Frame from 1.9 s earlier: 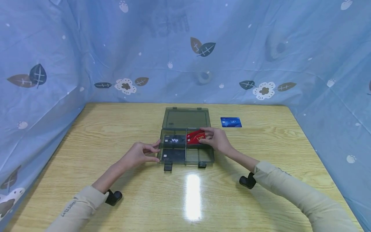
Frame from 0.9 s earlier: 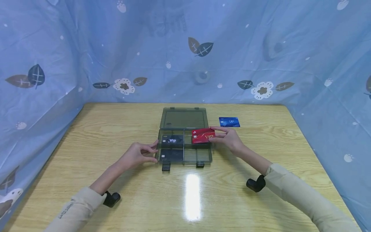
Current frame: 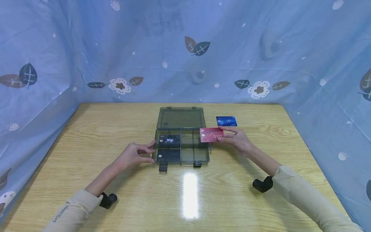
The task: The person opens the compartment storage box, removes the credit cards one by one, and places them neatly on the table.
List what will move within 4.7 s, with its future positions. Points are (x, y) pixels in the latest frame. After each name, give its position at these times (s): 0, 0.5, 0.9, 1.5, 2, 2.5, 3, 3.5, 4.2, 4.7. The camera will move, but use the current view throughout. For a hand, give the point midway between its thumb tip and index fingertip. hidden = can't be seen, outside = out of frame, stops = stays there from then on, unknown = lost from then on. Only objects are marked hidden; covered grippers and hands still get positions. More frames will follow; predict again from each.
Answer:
red VIP card: (212, 135) (223, 134) (232, 135) (238, 141) (236, 138) (234, 134) (232, 134) (233, 134) (232, 133) (230, 133)
right hand: (221, 133) (232, 133) (240, 134) (247, 139) (244, 136) (242, 132) (240, 131) (241, 133) (239, 134) (237, 133)

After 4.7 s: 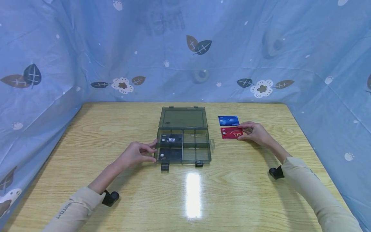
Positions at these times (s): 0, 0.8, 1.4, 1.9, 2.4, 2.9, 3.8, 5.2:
right hand: (239, 133) (240, 133) (239, 133) (240, 131) (250, 126) (239, 132) (197, 148) (177, 154)

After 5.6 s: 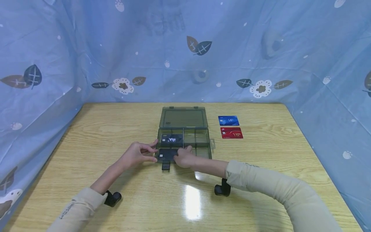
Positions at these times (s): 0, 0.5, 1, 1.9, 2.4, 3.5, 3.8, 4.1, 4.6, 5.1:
plain black card with faint VIP lettering: (170, 155) (169, 155) (168, 152) (170, 151) (174, 150) (186, 151) (190, 152) (196, 153) (210, 154) (227, 151)
right hand: (177, 156) (176, 157) (175, 149) (173, 152) (180, 149) (193, 150) (198, 151) (204, 153) (218, 154) (235, 151)

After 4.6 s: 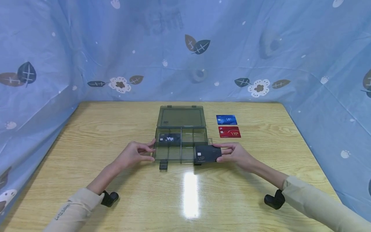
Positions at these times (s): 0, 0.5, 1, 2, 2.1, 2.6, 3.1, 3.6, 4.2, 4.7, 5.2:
plain black card with faint VIP lettering: (208, 153) (225, 151) (237, 151) (237, 149) (236, 149) (235, 146) stops
right hand: (216, 153) (233, 151) (245, 151) (245, 149) (244, 148) (242, 145) stops

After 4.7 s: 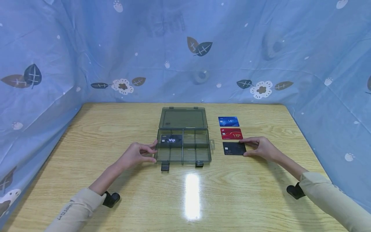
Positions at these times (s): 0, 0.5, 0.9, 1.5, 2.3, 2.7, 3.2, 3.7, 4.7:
right hand: (243, 149) (243, 149) (244, 146) (242, 137) (220, 143) (208, 140) (189, 134) (180, 136) (181, 142)

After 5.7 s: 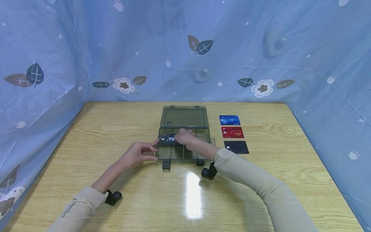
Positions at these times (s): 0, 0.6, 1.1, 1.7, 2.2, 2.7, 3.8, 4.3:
dark card with bold white Vip lettering: (171, 139) (169, 136) (170, 136) (171, 135) (173, 133) (179, 135) (196, 145) (206, 146)
right hand: (179, 135) (175, 132) (173, 134) (177, 132) (180, 131) (186, 134) (204, 144) (214, 145)

